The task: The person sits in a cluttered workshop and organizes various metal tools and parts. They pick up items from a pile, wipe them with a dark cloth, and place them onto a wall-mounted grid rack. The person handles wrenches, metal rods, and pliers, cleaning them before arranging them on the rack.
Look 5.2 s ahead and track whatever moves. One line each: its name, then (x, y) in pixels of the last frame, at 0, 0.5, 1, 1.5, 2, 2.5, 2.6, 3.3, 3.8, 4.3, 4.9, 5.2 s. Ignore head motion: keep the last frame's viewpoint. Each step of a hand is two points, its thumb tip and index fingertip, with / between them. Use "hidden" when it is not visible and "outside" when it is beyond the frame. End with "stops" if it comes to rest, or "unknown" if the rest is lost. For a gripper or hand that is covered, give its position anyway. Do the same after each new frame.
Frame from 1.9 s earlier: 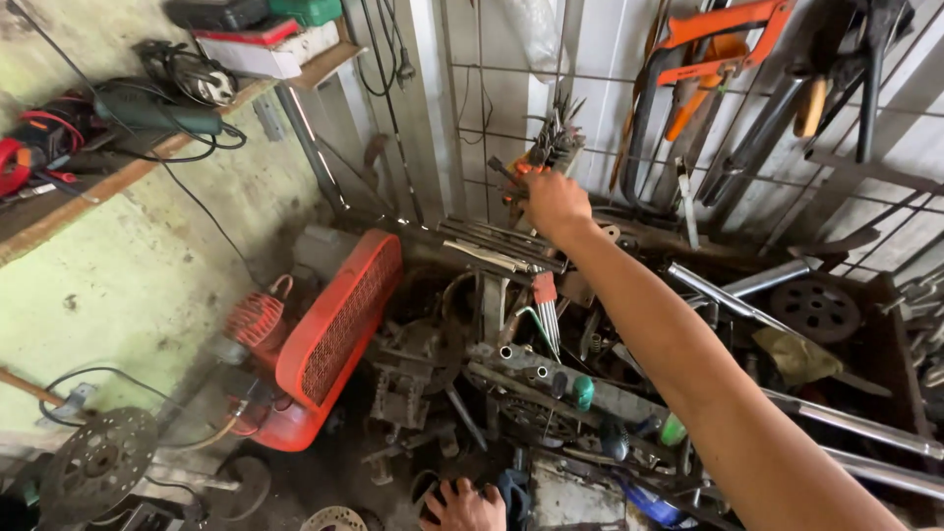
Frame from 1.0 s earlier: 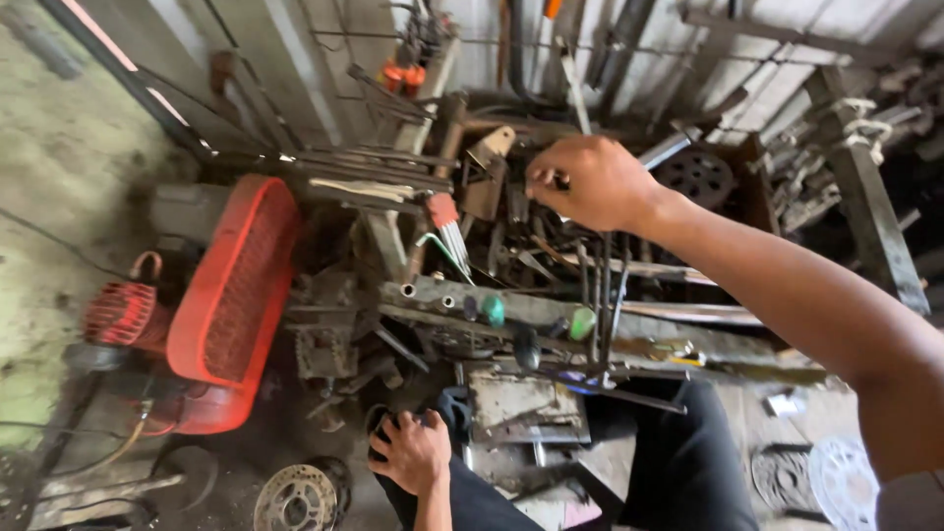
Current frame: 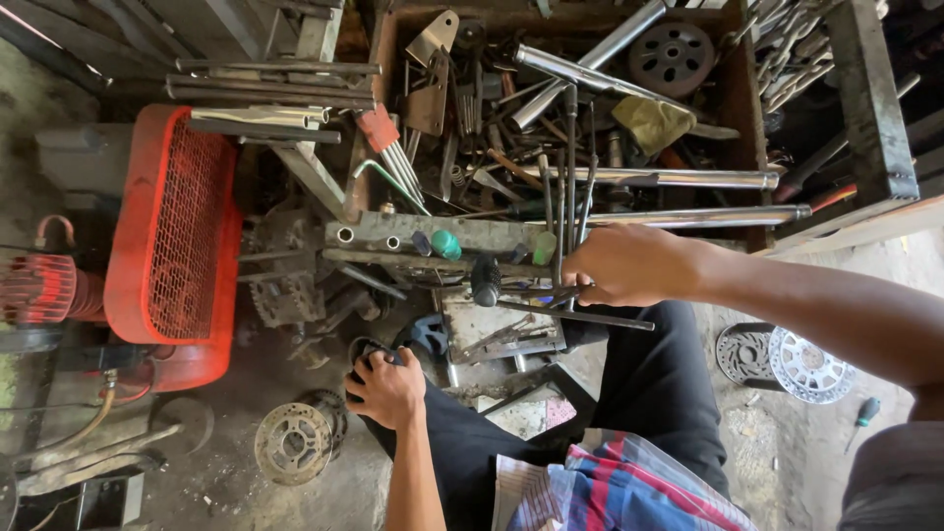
steel T-handle socket wrench: (569, 221) (569, 199) (574, 64) outside outside outside outside hidden hidden hidden hidden hidden
dark T-handle socket wrench with long crossbar: (587, 204) (587, 204) (587, 204) (587, 204) (587, 204) (587, 204) (587, 204) (587, 204) (587, 204) (593, 242) (588, 240) (603, 245)
right hand: (581, 303)/(567, 281) (600, 223)/(575, 213) outside outside outside (295, 7)/outside (298, 15)/(297, 2) (363, 28)/(368, 4) (600, 258)/(600, 243) (593, 337)/(583, 298) (606, 327)/(575, 304) (654, 304)/(593, 277)

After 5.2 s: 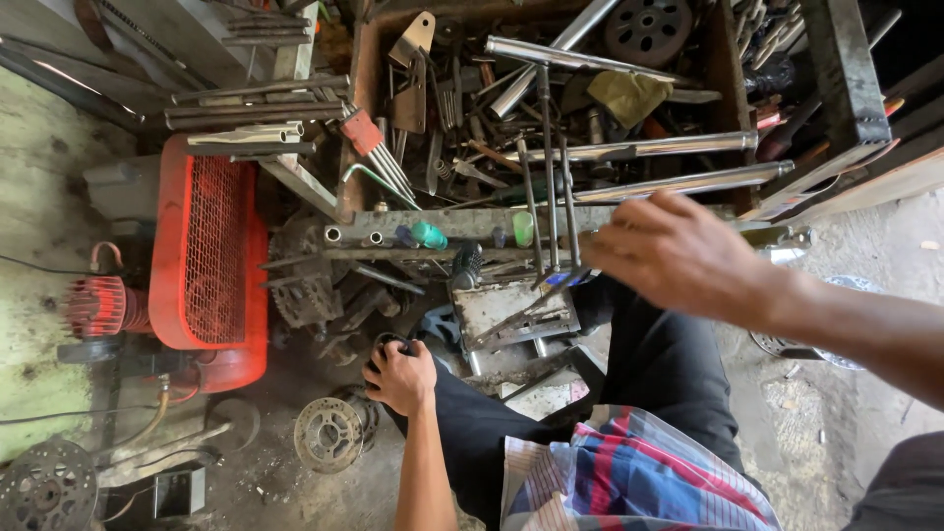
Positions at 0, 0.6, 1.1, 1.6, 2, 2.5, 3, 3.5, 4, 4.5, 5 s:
dark T-handle socket wrench with long crossbar: (569, 211) (595, 60) outside outside outside (241, 2) (238, 37) hidden hidden hidden hidden
left hand: (416, 344)/(401, 349) (416, 340)/(402, 346) (414, 335)/(397, 342) (398, 323)/(391, 335) (398, 322)/(394, 330) unknown
right hand: (643, 269)/(577, 247) (683, 12)/(672, 15) outside outside outside outside (252, 49)/(253, 31) (282, 51)/(300, 41) (534, 244)/(541, 226) (557, 296)/(559, 289) (598, 230)/(567, 227)

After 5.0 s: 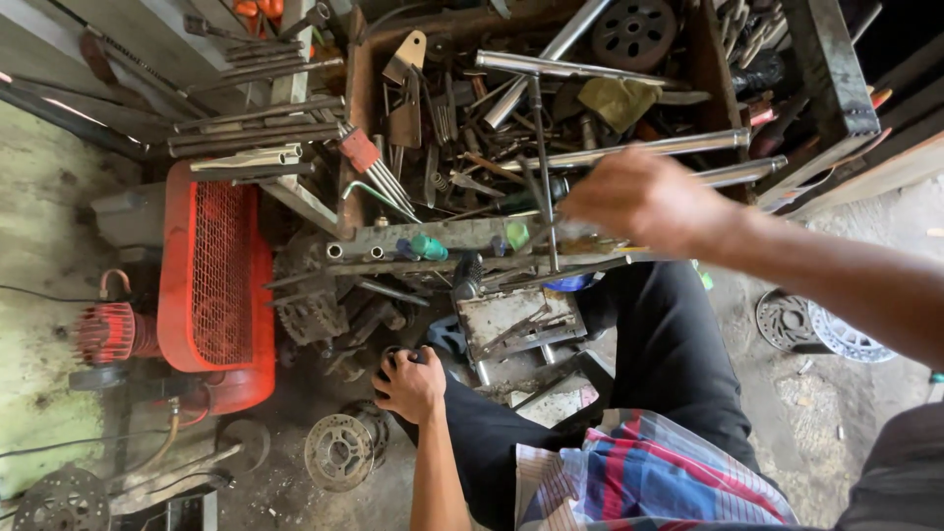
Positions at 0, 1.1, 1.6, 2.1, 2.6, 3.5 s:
short T-handle socket wrench: (538, 204) (202, 40) (220, 76) (230, 80) hidden hidden
long T-handle socket wrench with chrome crossbar: (543, 165) (543, 165) (543, 165) (543, 165) (543, 165) (538, 190)
right hand: (598, 215)/(567, 213) outside (247, 52)/(251, 39) (271, 88)/(274, 74) (372, 116)/(381, 97) (545, 323)/(564, 299)

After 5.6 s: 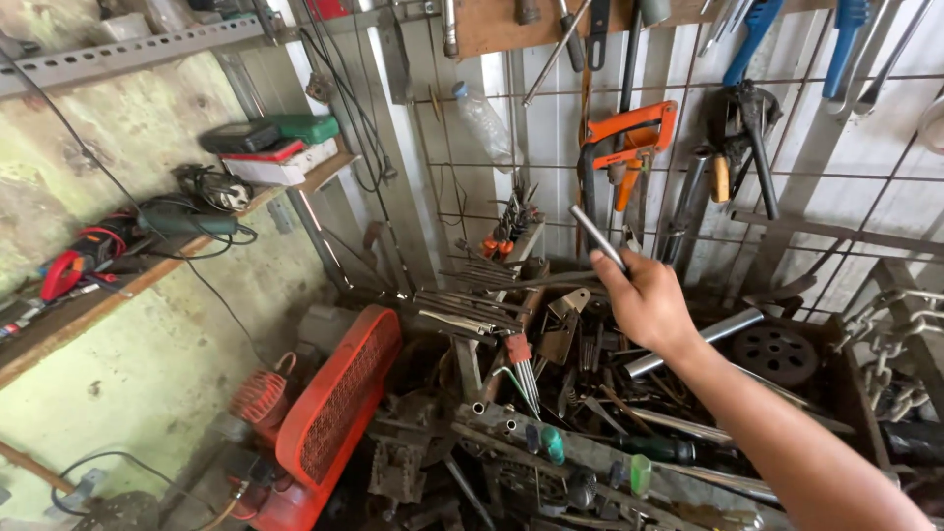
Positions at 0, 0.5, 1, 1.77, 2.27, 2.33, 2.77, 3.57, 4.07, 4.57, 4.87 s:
long T-handle socket wrench with chrome crossbar: (563, 277) (488, 223) (489, 277) hidden hidden hidden hidden hidden hidden hidden hidden
right hand: (601, 256)/(614, 286) (500, 233)/(501, 219) (492, 288)/(490, 276) outside unknown

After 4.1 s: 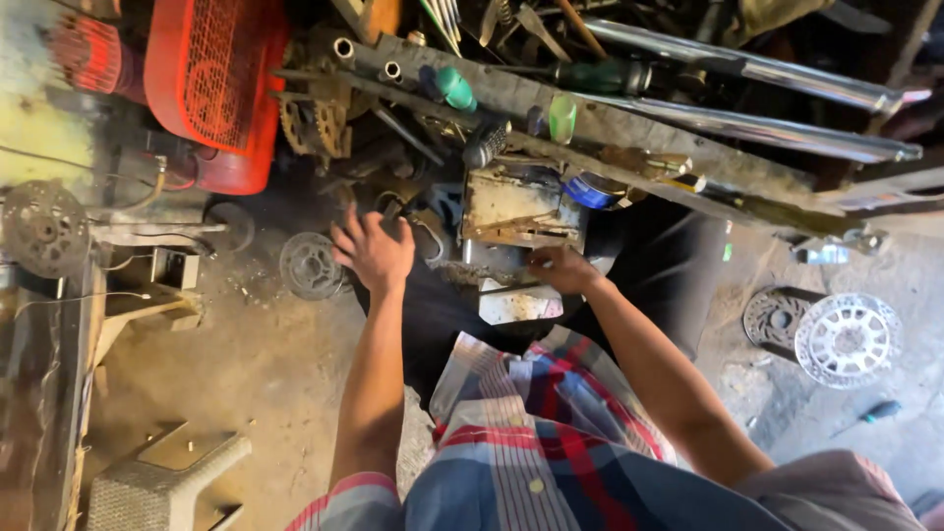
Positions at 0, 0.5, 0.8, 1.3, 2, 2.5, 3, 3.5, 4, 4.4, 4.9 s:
dark blue-grey cloth: (444, 204) (444, 204) (455, 217) (466, 211) (418, 167) (398, 209) (416, 231) (427, 244) (510, 257) (542, 237) (478, 250)
left hand: (401, 222)/(378, 223) (415, 211)/(412, 210) (413, 211)/(413, 221) (423, 225)/(424, 227) (404, 201)/(397, 199) (426, 228)/(423, 206) (440, 234)/(439, 213) (465, 237)/(467, 223) (518, 251)/(542, 265) (516, 227)/(551, 242) (445, 219)/(449, 218)
right hand: (528, 269)/(530, 260) (525, 294)/(526, 285) (528, 296)/(528, 287) (525, 296)/(525, 287) (517, 292)/(514, 281) (497, 245)/(494, 203) (529, 235)/(513, 224) (537, 226)/(533, 229) (602, 218)/(592, 221) (672, 201)/(630, 177) (597, 219)/(599, 200)

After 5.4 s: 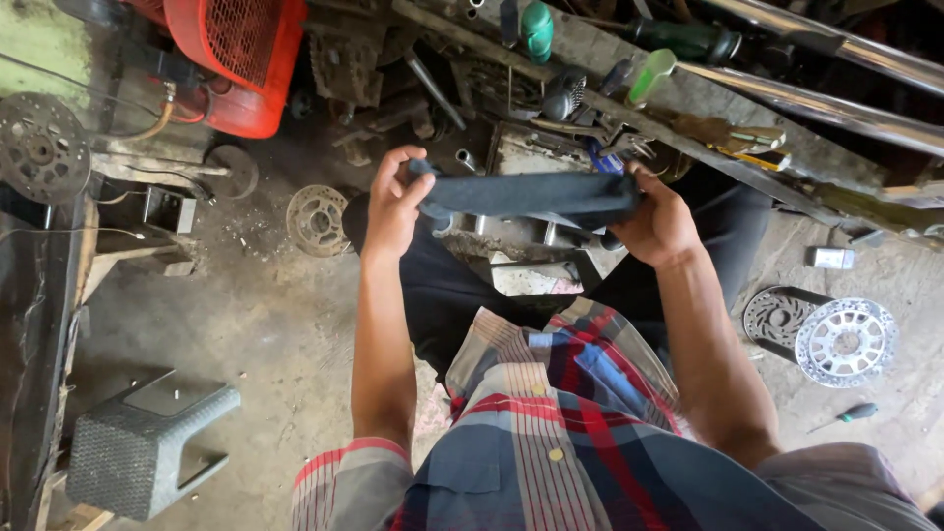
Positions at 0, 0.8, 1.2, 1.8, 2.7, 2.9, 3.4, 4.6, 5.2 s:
dark blue-grey cloth: (527, 196) (540, 168) (529, 195) (526, 205) outside outside outside outside outside
left hand: (433, 182)/(422, 157) (441, 190)/(431, 148) (447, 178)/(450, 178) (528, 198)/(510, 191) (396, 198)/(353, 182) (402, 201)/(366, 189) (410, 202)/(378, 198) (414, 203)/(388, 204) (415, 201)/(389, 203)
right hand: (636, 181)/(627, 171) (646, 188)/(659, 155) (634, 188)/(639, 178) (581, 193)/(565, 187) unknown

